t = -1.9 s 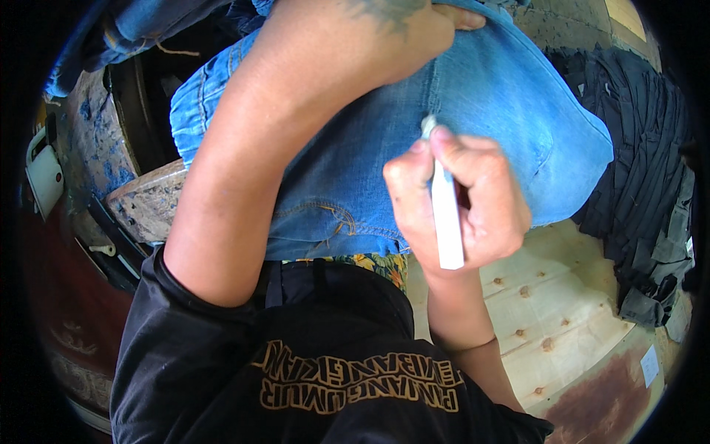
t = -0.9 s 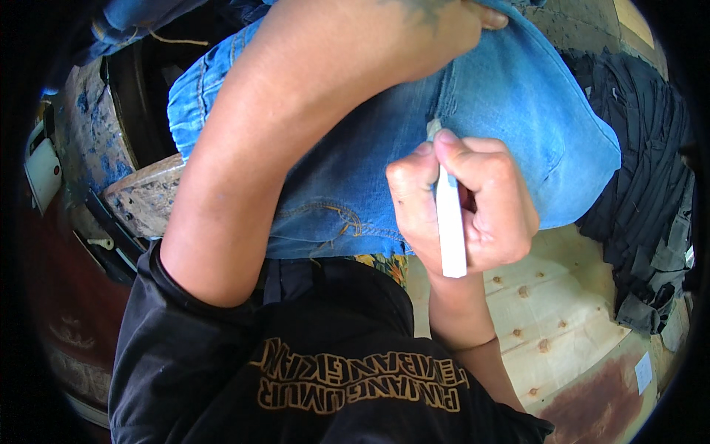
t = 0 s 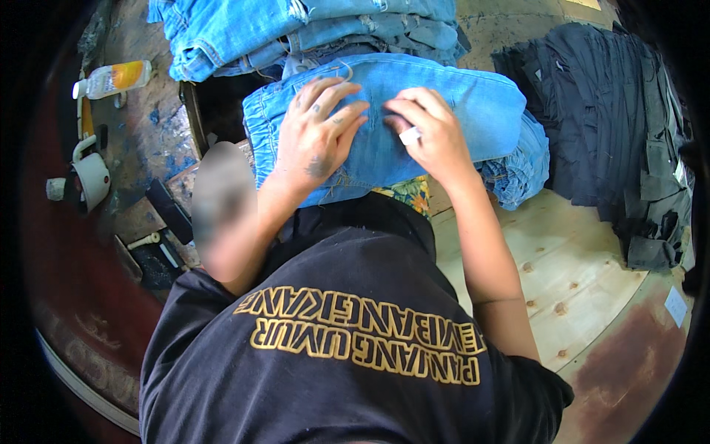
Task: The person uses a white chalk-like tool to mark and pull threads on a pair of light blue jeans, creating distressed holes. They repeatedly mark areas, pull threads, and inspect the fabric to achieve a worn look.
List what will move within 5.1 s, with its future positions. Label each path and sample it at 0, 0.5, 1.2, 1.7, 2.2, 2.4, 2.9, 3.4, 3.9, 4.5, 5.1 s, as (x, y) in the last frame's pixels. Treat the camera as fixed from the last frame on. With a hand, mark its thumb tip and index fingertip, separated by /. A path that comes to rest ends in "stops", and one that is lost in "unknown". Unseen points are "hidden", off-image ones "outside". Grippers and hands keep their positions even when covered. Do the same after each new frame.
light blue jeans: (379, 124) (387, 129) (393, 126) (394, 130) (396, 128) (400, 129) (402, 126) (393, 124) (408, 126) stops
white chalk-like tool: (409, 135) (421, 129) (436, 122) (444, 130) (445, 131) (444, 129) (444, 128) (442, 128) (442, 139) (410, 146) (408, 147)
left hand: (358, 110)/(361, 103) (334, 111)/(332, 109) (385, 135)/(381, 138) (382, 141)/(377, 150) (379, 144)/(377, 156) (375, 149)/(377, 159) (372, 152)/(373, 166) (326, 141)/(286, 131) (368, 151)/(362, 135) (363, 156)/(352, 129) (367, 161)/(348, 132)
right hand: (398, 119)/(393, 108) (397, 120)/(404, 113) (412, 115)/(417, 136) (422, 125)/(421, 145) (423, 126)/(423, 146) (421, 127)/(423, 146) (423, 129)/(422, 144) (423, 125)/(419, 140) (427, 134)/(417, 147) (376, 164)/(379, 172) (374, 166)/(379, 170)

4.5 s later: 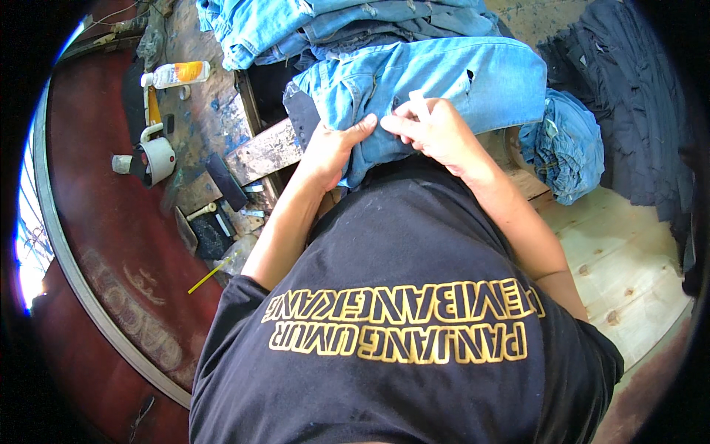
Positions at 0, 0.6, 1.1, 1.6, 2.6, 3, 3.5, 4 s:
white chalk-like tool: (418, 105) (418, 107) (431, 110) (438, 113) (436, 107) (431, 101) stops
left hand: (375, 116)/(372, 99) (380, 121)/(370, 103) (388, 122)/(386, 107) (389, 118)/(393, 112) (384, 116)/(385, 105) (388, 118)/(381, 101) (383, 114)/(376, 94) (383, 112)/(374, 89)
right hand: (386, 121)/(394, 132) (386, 124)/(395, 131) (400, 123)/(407, 135) (403, 127)/(409, 137) (402, 116)/(412, 134) (401, 108)/(406, 124) (400, 114)/(409, 132) (399, 115)/(404, 129)

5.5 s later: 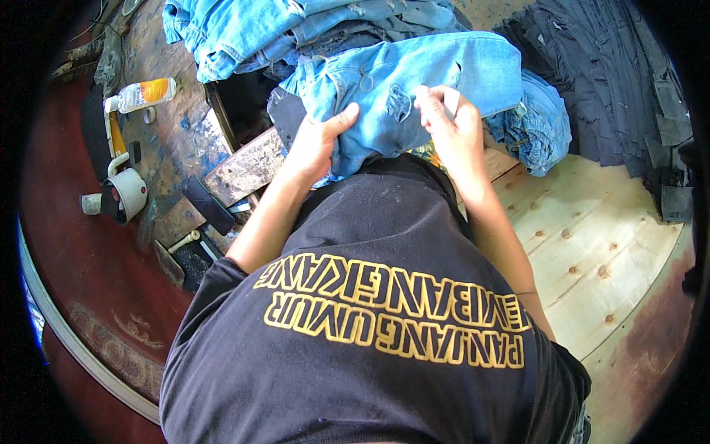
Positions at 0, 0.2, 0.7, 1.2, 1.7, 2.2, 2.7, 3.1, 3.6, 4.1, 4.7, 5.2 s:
light blue jeans: (405, 91) (406, 93) (409, 90) (405, 92) (408, 90) (407, 91) (407, 90) (407, 87) (422, 85) (395, 85) (413, 91) (452, 77)
white chalk-like tool: (445, 109) (322, 145) (295, 167) (462, 125) (440, 133) (459, 126) (429, 128) (445, 114) (300, 136) (434, 95) (445, 79) (456, 79)
left hand: (356, 106)/(355, 84) (282, 107)/(325, 108) (340, 86)/(368, 102) (363, 98)/(366, 80) (370, 103)/(372, 81) (371, 106)/(372, 79) (371, 106)/(373, 78) (367, 109)/(372, 78) (372, 115)/(377, 100) (334, 85)/(334, 68) (316, 108)/(319, 108) (444, 90)/(429, 77)
right hand: (408, 97)/(406, 112) (308, 167)/(335, 140) (299, 175)/(295, 157) (457, 126)/(443, 116) (434, 132)/(432, 125) (443, 128)/(438, 119) (444, 125)/(439, 118) (447, 114)/(441, 108) (303, 142)/(312, 127) (422, 90)/(415, 92) (443, 84)/(434, 82) (462, 82)/(449, 85)

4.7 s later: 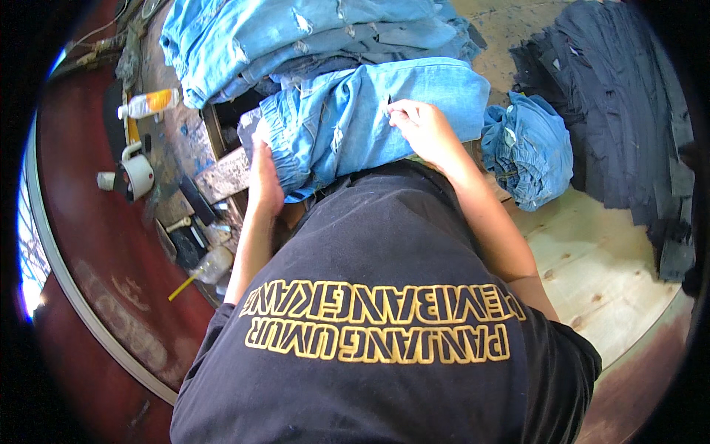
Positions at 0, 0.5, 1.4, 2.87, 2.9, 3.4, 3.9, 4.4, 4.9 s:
light blue jeans: (366, 120) (397, 108) (403, 111) (401, 101) stops
white chalk-like tool: (397, 109) (406, 109) (424, 111) hidden hidden hidden hidden hidden hidden
left hand: (275, 134)/(287, 130) (378, 124)/(372, 109) (383, 121)/(382, 108) (375, 116)/(371, 102) (375, 115)/(373, 104) (381, 116)/(381, 110) (380, 115)/(382, 112) (378, 116)/(375, 104) (389, 110)/(390, 111)
right hand: (391, 115)/(387, 111) (407, 113)/(398, 116) (413, 111)/(417, 122) (393, 114)/(393, 125) (397, 113)/(395, 125) (399, 115)/(397, 128) (395, 110)/(392, 124) (398, 119)/(396, 125) (406, 113)/(397, 120)

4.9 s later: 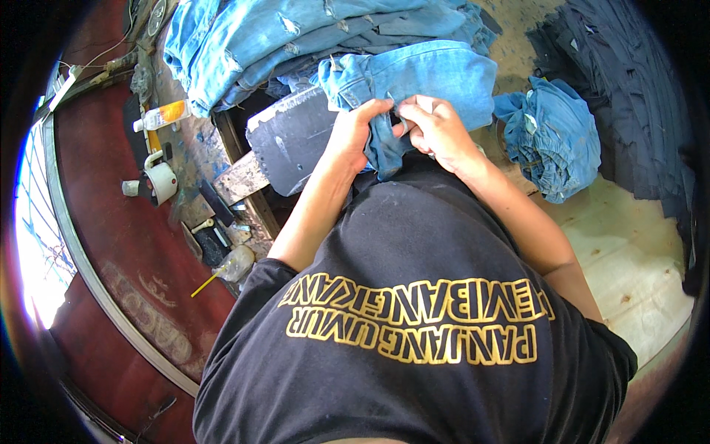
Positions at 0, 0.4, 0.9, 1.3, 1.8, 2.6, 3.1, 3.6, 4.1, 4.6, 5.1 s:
light blue jeans: (402, 89) (401, 90) (399, 92) (396, 95) (392, 103) (394, 100) (393, 101) (385, 108) (482, 62) (417, 73) (348, 111)
white chalk-like tool: hidden hidden hidden hidden (440, 104) (443, 95) (439, 107) (496, 45) outside (450, 28) (370, 30)
left hand: (387, 101)/(389, 103) (376, 105)/(383, 103) (371, 111)/(373, 101) (370, 108)/(374, 96) (356, 126)/(387, 110) (343, 134)/(378, 116) (343, 135)/(379, 113) (308, 162)/(338, 138) (400, 95)/(400, 106) (377, 126)/(376, 126) (258, 143)/(253, 145)
right hand: (404, 103)/(396, 111) (399, 98)/(393, 106) (391, 105)/(390, 114) (401, 100)/(398, 108) (441, 106)/(431, 97) (425, 103)/(426, 93) (439, 107)/(437, 96) (492, 53)/(496, 49) outside (429, 40)/(444, 38) (363, 57)/(368, 45)

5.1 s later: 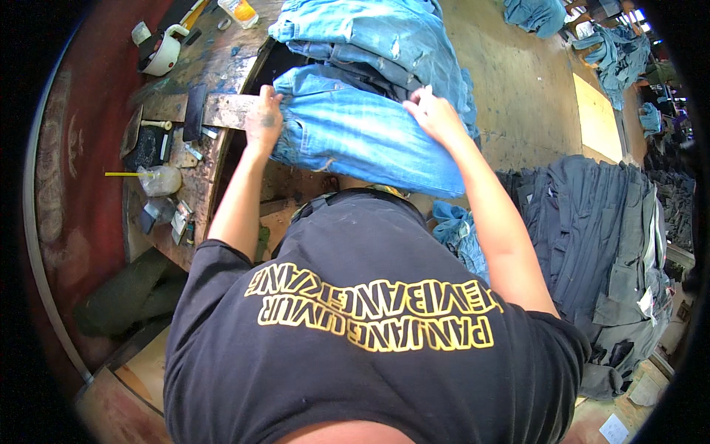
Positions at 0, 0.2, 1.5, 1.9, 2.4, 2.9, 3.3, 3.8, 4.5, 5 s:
light blue jeans: (364, 131) (370, 137) (373, 150) (375, 145) (373, 146) stops
white chalk-like tool: (426, 95) (443, 115) (396, 176) (410, 147) (395, 178) (405, 159) (396, 176) stops
left hand: (281, 97)/(274, 95) (310, 113)/(288, 106) (414, 130)/(407, 122) (418, 114)/(411, 113) (419, 114)/(413, 113) (420, 113)/(413, 112) (420, 113)/(412, 112) (419, 113)/(413, 112) (418, 113)/(409, 113) (422, 113)/(408, 115)
right hand: (407, 107)/(414, 103) (422, 128)/(432, 117) (397, 164)/(400, 159) (408, 134)/(410, 137) (396, 167)/(398, 163) (404, 146)/(406, 145) (394, 163)/(400, 156) stops

